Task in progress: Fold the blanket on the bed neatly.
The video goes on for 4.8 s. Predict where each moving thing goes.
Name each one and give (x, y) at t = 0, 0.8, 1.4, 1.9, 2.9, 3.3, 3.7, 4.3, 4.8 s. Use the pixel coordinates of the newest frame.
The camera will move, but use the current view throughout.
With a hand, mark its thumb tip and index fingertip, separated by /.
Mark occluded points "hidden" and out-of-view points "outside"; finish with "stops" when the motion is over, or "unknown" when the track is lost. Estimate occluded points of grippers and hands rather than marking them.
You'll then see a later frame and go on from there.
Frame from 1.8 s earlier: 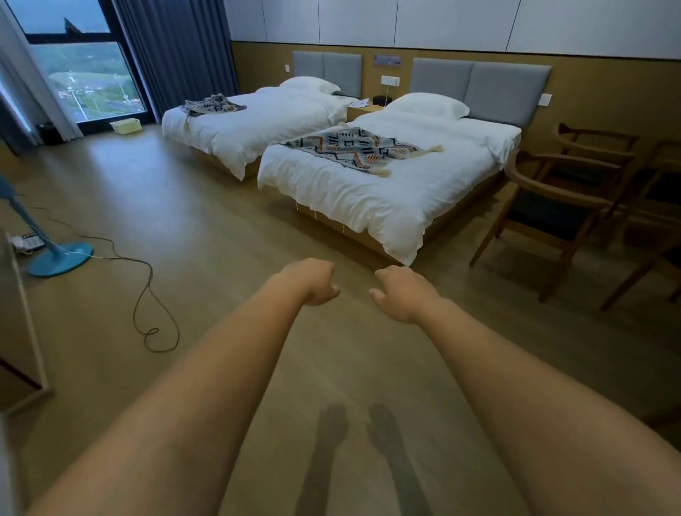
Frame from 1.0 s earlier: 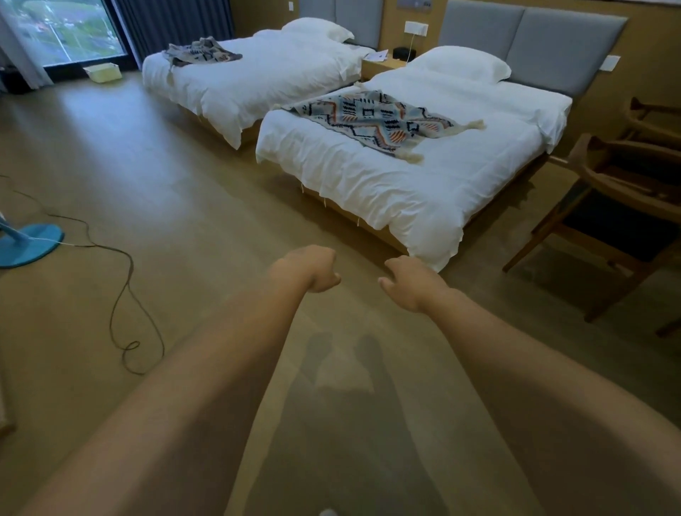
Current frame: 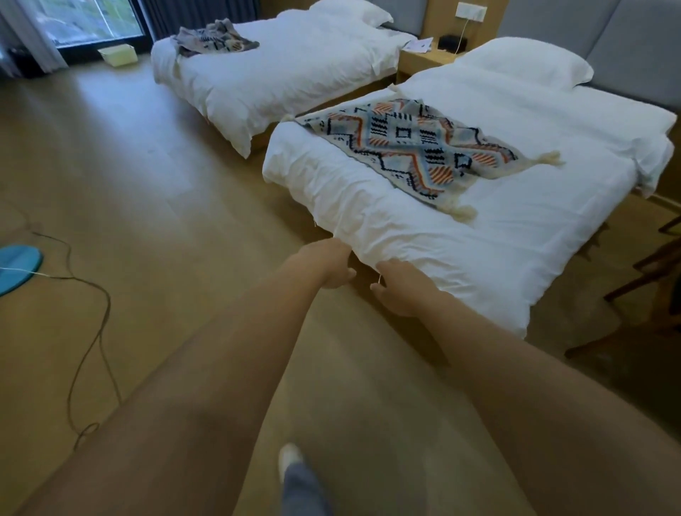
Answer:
left hand: (352, 269)/(344, 250) (321, 142)/(321, 135) (336, 102)/(336, 99) (331, 118)/(334, 119) (333, 157)/(337, 155) (364, 144)/(366, 147) (385, 175)/(394, 170) (417, 196)/(427, 194) (435, 202)/(442, 202)
right hand: (372, 282)/(381, 279) (338, 153)/(345, 149) (353, 110)/(360, 108) (343, 123)/(347, 126) (349, 161)/(351, 164) (368, 145)/(367, 144) (404, 184)/(413, 183) (446, 208)/(445, 213) (453, 219)/(454, 226)

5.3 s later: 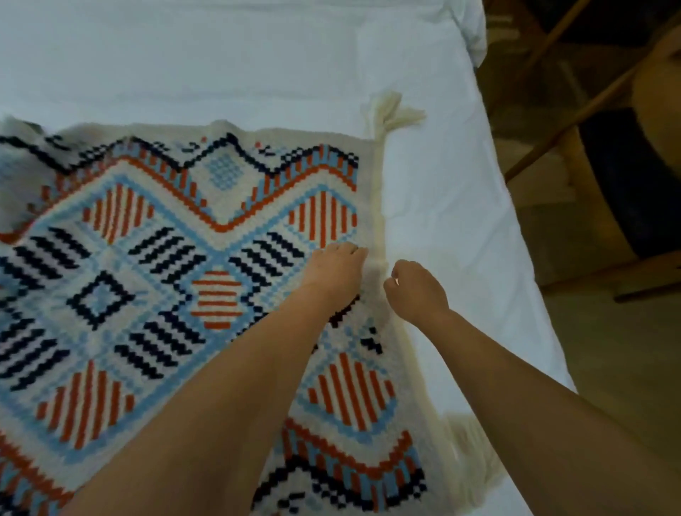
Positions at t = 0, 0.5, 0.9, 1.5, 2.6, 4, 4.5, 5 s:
patterned knit blanket with tassels: (117, 303) (189, 276) (206, 249) (182, 267) (149, 300) (95, 275) (97, 257) (44, 275)
left hand: (353, 262)/(360, 247) (361, 179)/(353, 161) (356, 128)/(357, 126) (359, 177)/(359, 155) outside outside outside outside
right hand: (391, 274)/(395, 282) (372, 173)/(381, 175) (385, 104)/(386, 107) (368, 159)/(382, 134) outside outside outside outside

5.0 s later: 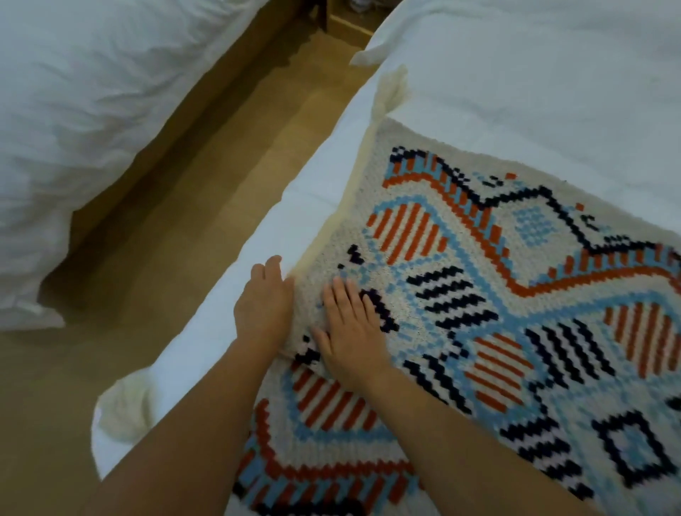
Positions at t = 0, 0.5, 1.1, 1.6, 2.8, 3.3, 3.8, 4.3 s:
patterned knit blanket with tassels: (532, 372) (522, 425) (576, 510) outside outside outside outside outside
left hand: (288, 272)/(276, 257) (236, 390)/(219, 406) (187, 501)/(162, 507) outside/(127, 506) outside outside outside outside
right hand: (313, 321)/(329, 279) (274, 409)/(286, 356) outside/(288, 515) outside outside outside outside outside

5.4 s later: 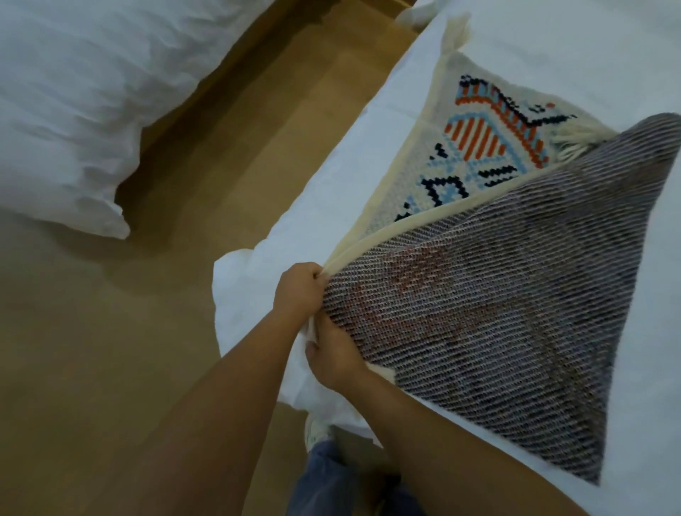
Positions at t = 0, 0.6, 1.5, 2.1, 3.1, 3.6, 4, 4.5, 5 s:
patterned knit blanket with tassels: (500, 287) (506, 285) (498, 258) (518, 251) (537, 201) (524, 158) (524, 157) (526, 158) (524, 185)
left hand: (323, 271)/(320, 288) (317, 264)/(320, 267) (390, 149)/(376, 158) (526, 171)/(515, 178) (561, 96)/(554, 103) (448, 40)/(446, 37) (476, 39)/(456, 54) (451, 27)/(429, 38) (464, 69)/(433, 68)
right hand: (308, 336)/(307, 304) (299, 335)/(295, 323) (390, 219)/(386, 226) (478, 187)/(484, 199) (484, 127)/(482, 132) (421, 111)/(419, 113) (419, 116)/(417, 120) (435, 96)/(437, 102) (449, 112)/(452, 117)

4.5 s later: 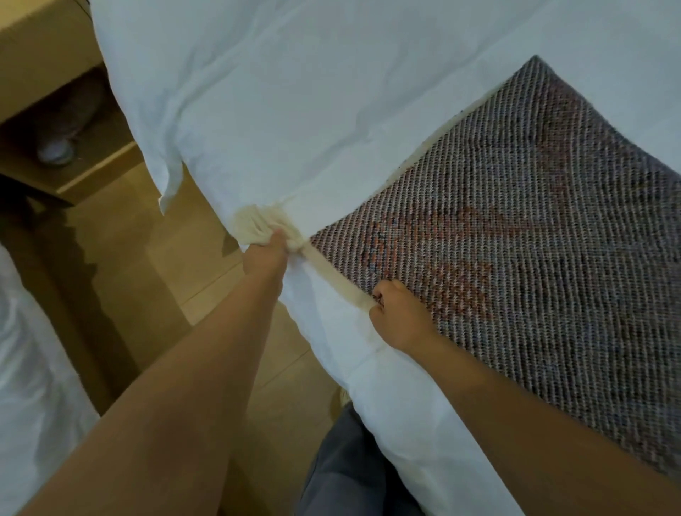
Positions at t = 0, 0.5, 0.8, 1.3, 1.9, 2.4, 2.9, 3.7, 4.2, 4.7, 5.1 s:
patterned knit blanket with tassels: (548, 266) (583, 288) (598, 312) (631, 342) outside (660, 325) (554, 255) (490, 207) (496, 215) (504, 218) (492, 222)
left hand: (275, 226)/(263, 244) (353, 246)/(315, 267) (428, 309)/(366, 298) (650, 502)/(623, 433) outside outside (581, 164)/(570, 171) (451, 133)/(438, 140) (412, 187)/(392, 169) (419, 200)/(409, 168) (480, 151)/(492, 123)
right hand: (377, 302)/(377, 295) (422, 311)/(420, 301) (544, 393)/(540, 377) outside outside (654, 495)/outside (422, 250)/(432, 270) (321, 233)/(335, 236) (278, 278)/(289, 260) (376, 264)/(387, 258) (462, 174)/(485, 155)

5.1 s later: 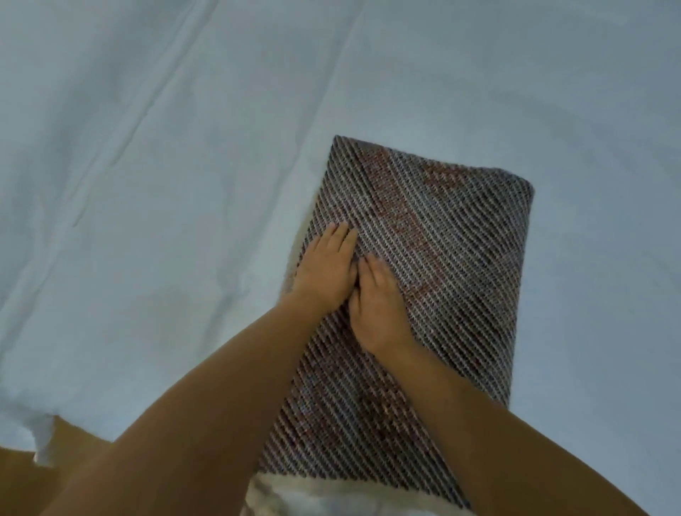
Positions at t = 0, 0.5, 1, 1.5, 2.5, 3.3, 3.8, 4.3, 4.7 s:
patterned knit blanket with tassels: (404, 314) (400, 288) (405, 282) (403, 298) (388, 404) (383, 384) (383, 383) (383, 388) (384, 389)
left hand: (356, 252)/(351, 218) (393, 193)/(386, 160) (409, 174)/(376, 155) (397, 181)/(370, 164) (296, 481)/(300, 437) (385, 355)/(376, 308) (374, 351)/(359, 302) (354, 350)/(335, 307) (359, 351)/(339, 308)
right hand: (353, 284)/(363, 252) (415, 214)/(429, 185) (478, 196)/(497, 183) (499, 215)/(517, 214) (465, 505)/(466, 465) (408, 363)/(423, 326) (419, 363)/(444, 323) (452, 377)/(483, 347) (453, 368)/(490, 344)

